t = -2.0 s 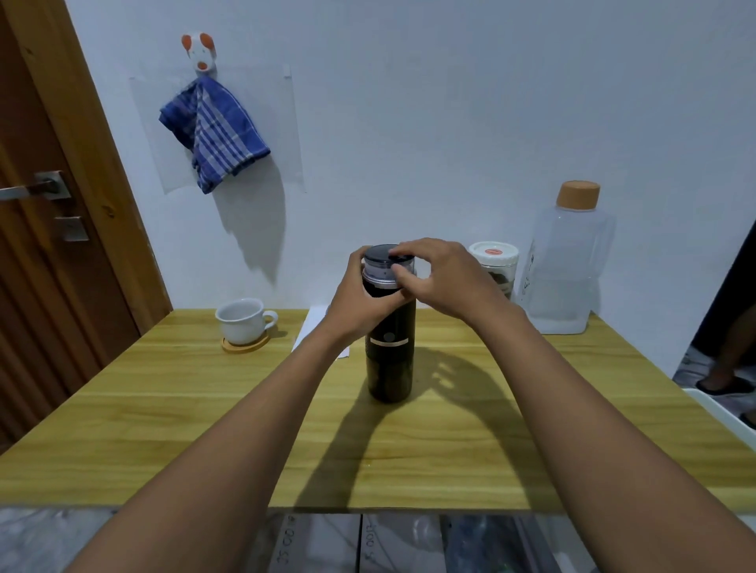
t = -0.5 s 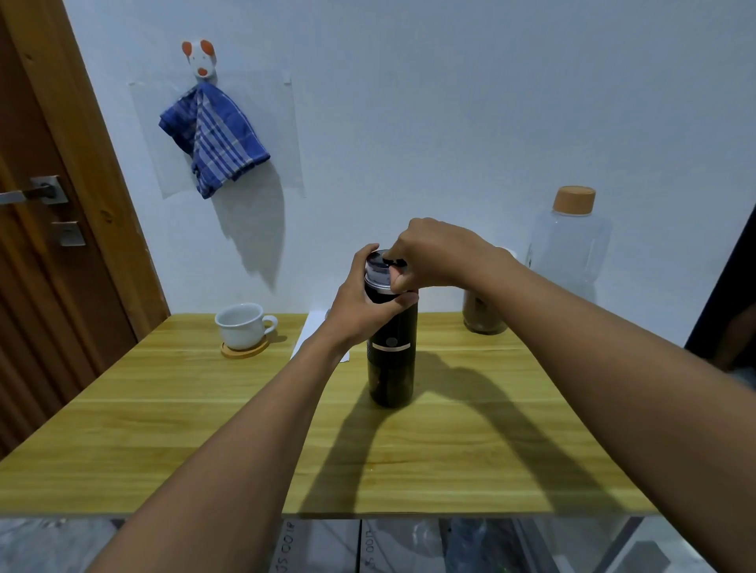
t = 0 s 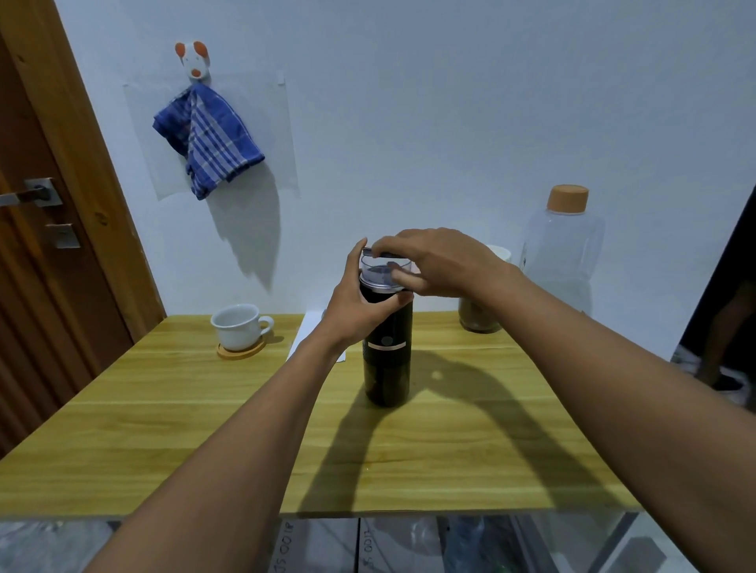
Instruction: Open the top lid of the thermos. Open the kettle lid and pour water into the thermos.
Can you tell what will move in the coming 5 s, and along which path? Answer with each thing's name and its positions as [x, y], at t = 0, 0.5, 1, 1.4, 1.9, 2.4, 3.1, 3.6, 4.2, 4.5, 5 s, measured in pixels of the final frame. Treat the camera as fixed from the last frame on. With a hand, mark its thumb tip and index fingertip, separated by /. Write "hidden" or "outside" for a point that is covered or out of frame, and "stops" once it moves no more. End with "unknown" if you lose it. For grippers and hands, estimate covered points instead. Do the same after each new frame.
black round thermos lid: [387, 252] [446, 323] [439, 393] stops
clear plastic water jug: [559, 262] [559, 262] [559, 262] [559, 262] [559, 262] [561, 272] [573, 318] [553, 352] stops
orange screw cap: [568, 198] [568, 198] [568, 198] [568, 198] [568, 198] [567, 201] [579, 200] [557, 241] stops
left hand: [410, 295]/[371, 241] [411, 294]/[372, 252] [412, 293]/[370, 250] [498, 227]/[478, 195] [578, 224]/[537, 200] [580, 239]/[545, 211] [600, 255]/[552, 216] [577, 300]/[534, 253] [572, 305]/[546, 252] [566, 306]/[548, 265] [570, 305]/[534, 259]
right hand: [391, 262]/[371, 250] [468, 305]/[456, 298] [457, 378]/[453, 387] [537, 310]/[529, 326] [602, 250]/[596, 257] [599, 230]/[578, 246] [621, 246]/[586, 271] [601, 285]/[571, 298] [535, 238]/[559, 222] [548, 245]/[543, 235] [542, 242]/[556, 223]

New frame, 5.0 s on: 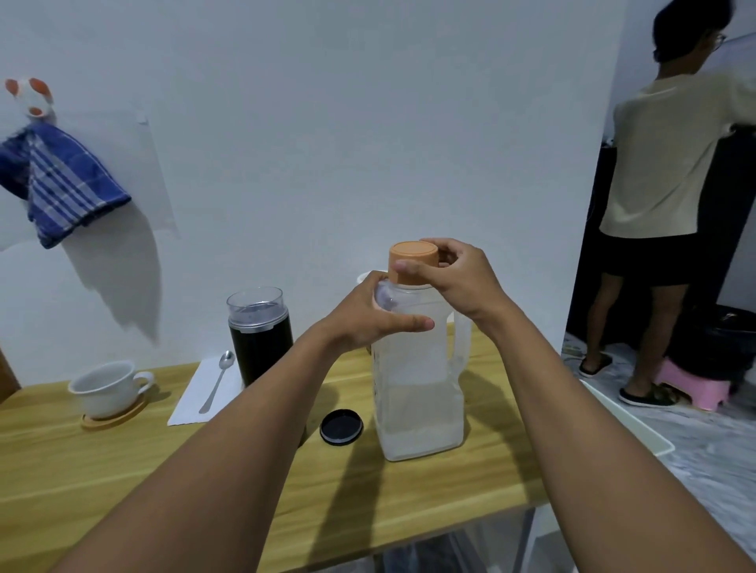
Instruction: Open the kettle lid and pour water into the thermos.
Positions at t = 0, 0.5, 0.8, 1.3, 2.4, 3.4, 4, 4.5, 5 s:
orange screw cap: [413, 260] [414, 260] [414, 259] [414, 257] [415, 257] [486, 279] [483, 412] [486, 424] [486, 424]
left hand: [431, 322]/[404, 281] [430, 321]/[403, 279] [431, 320]/[408, 271] [434, 321]/[410, 271] [432, 322]/[413, 276] [432, 322]/[401, 280] [430, 321]/[402, 276] [432, 322]/[399, 275] [431, 311]/[413, 296]
right hand: [396, 266]/[414, 246] [394, 275]/[412, 258] [389, 267]/[409, 231] [388, 269]/[405, 236] [392, 269]/[425, 236] [466, 282]/[494, 257] [466, 421]/[491, 391] [474, 304]/[453, 318] [440, 263]/[455, 300]

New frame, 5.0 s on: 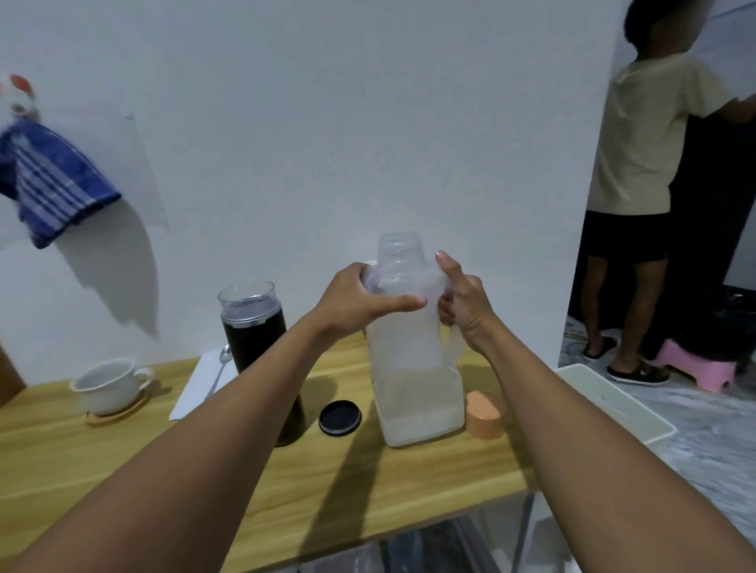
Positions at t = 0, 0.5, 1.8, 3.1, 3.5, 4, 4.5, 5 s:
clear plastic water jug: [412, 352] [389, 286] [368, 270] [365, 266] [365, 259] stops
left hand: [423, 302]/[405, 287] [374, 223]/[368, 221] [273, 308]/[257, 289] [270, 313]/[252, 296] [272, 316]/[253, 297] stops
right hand: [432, 253]/[449, 289] [399, 184]/[427, 222] [299, 217]/[357, 225] [283, 238]/[335, 222] [275, 235]/[331, 219] stops

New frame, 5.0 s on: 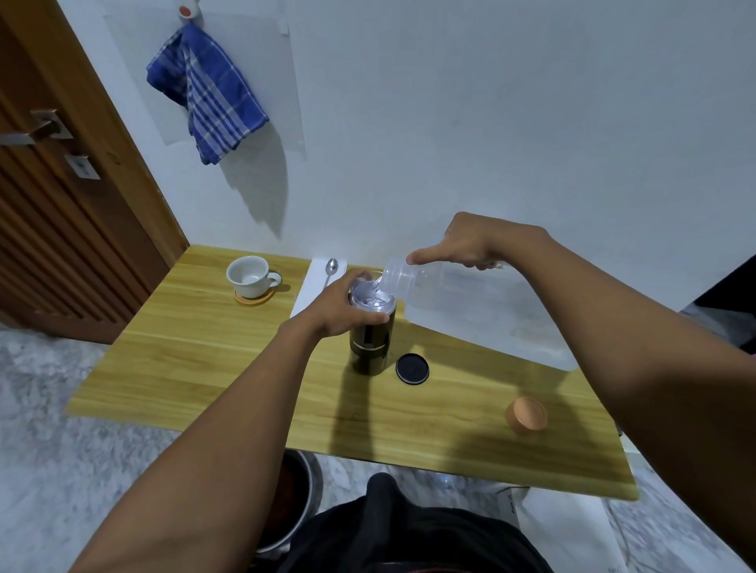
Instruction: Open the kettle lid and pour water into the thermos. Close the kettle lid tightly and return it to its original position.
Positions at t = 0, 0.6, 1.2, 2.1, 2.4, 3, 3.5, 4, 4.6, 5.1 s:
clear plastic water jug: [488, 310] [488, 307] [489, 308] [488, 308] [488, 308] [487, 312] [494, 290] [495, 318] [498, 336] [500, 341]
orange screw cap: [527, 415] [527, 415] [527, 415] [527, 415] [527, 415] [527, 415] [527, 415] [527, 415] [527, 415] [551, 392]
left hand: [388, 316]/[373, 276] [387, 316]/[373, 278] [387, 318]/[373, 277] [388, 317]/[373, 277] [388, 317]/[372, 277] [388, 318]/[374, 278] [414, 302]/[390, 247] [500, 302]/[472, 261] [508, 335]/[489, 287] [519, 326]/[512, 282]
right hand: [407, 262]/[460, 250] [406, 262]/[458, 248] [404, 262]/[456, 246] [405, 263]/[459, 251] [406, 264]/[459, 249] [414, 257]/[468, 250] [474, 205]/[522, 230] [532, 250]/[535, 285] [551, 293]/[530, 309] [508, 407]/[535, 387]

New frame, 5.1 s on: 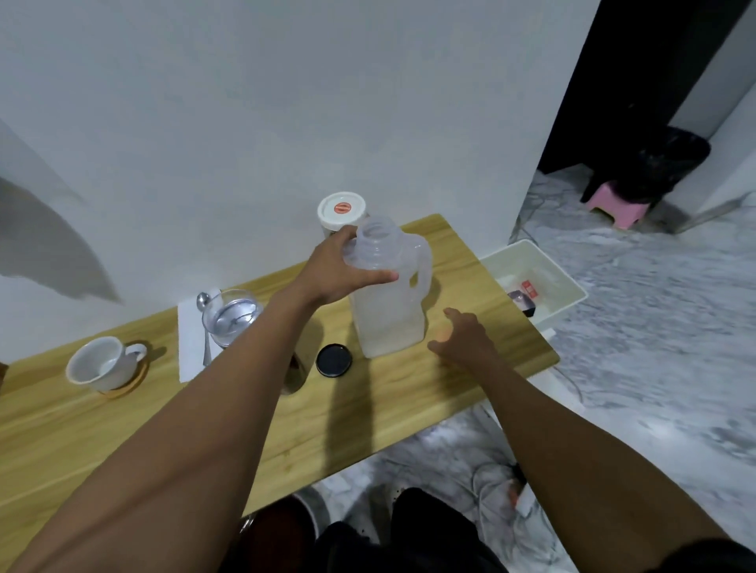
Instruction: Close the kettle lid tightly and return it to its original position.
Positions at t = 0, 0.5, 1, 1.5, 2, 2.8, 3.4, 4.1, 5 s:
clear plastic water jug: [387, 295] [387, 296] [385, 305] [385, 316] stops
orange screw cap: [457, 314] [465, 278] [389, 207] [382, 223] [375, 243] [375, 234] stops
left hand: [394, 274]/[372, 233] [396, 278]/[371, 238] [394, 279]/[373, 237] [396, 271]/[371, 225] [394, 267]/[364, 218] [395, 269]/[369, 223] [394, 268]/[364, 221] [393, 267]/[367, 221] [392, 266]/[362, 226]
right hand: [430, 345]/[445, 314] [450, 278]/[465, 273] [373, 217]/[383, 180] [367, 226]/[372, 190] [356, 250]/[365, 210] [369, 237]/[376, 194] [359, 240]/[378, 199] [355, 240]/[382, 201] [365, 242]/[369, 211]

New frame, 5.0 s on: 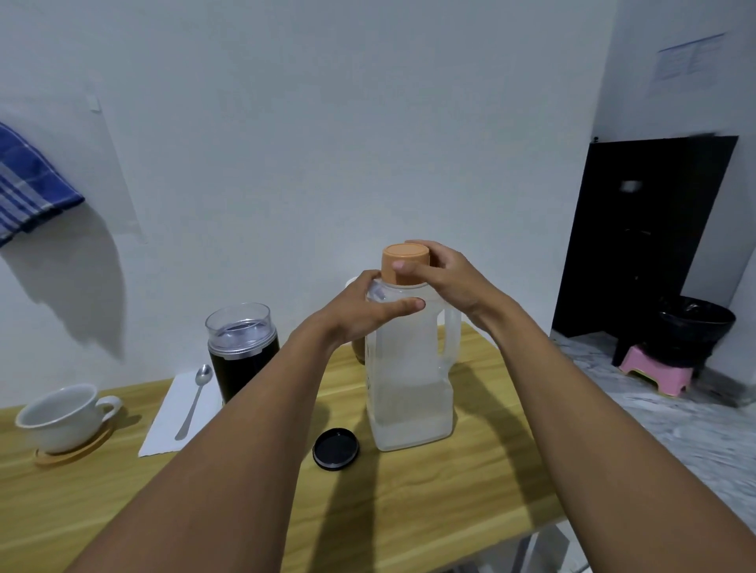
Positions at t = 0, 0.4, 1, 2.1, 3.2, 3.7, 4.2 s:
clear plastic water jug: [409, 365] [408, 365] [409, 367] [445, 296] [436, 295] stops
orange screw cap: [405, 263] [406, 264] [406, 264] [445, 217] [432, 225] stops
left hand: [421, 299]/[391, 274] [420, 298]/[392, 275] [420, 301]/[395, 274] [455, 254]/[442, 245] [440, 256]/[422, 255] [422, 248]/[390, 225] [280, 300]/[234, 253]
right hand: [395, 266]/[400, 249] [392, 266]/[416, 254] [388, 268]/[395, 258] [477, 232]/[462, 245] [465, 240]/[464, 245] [444, 234]/[454, 229] [332, 298]/[338, 290]

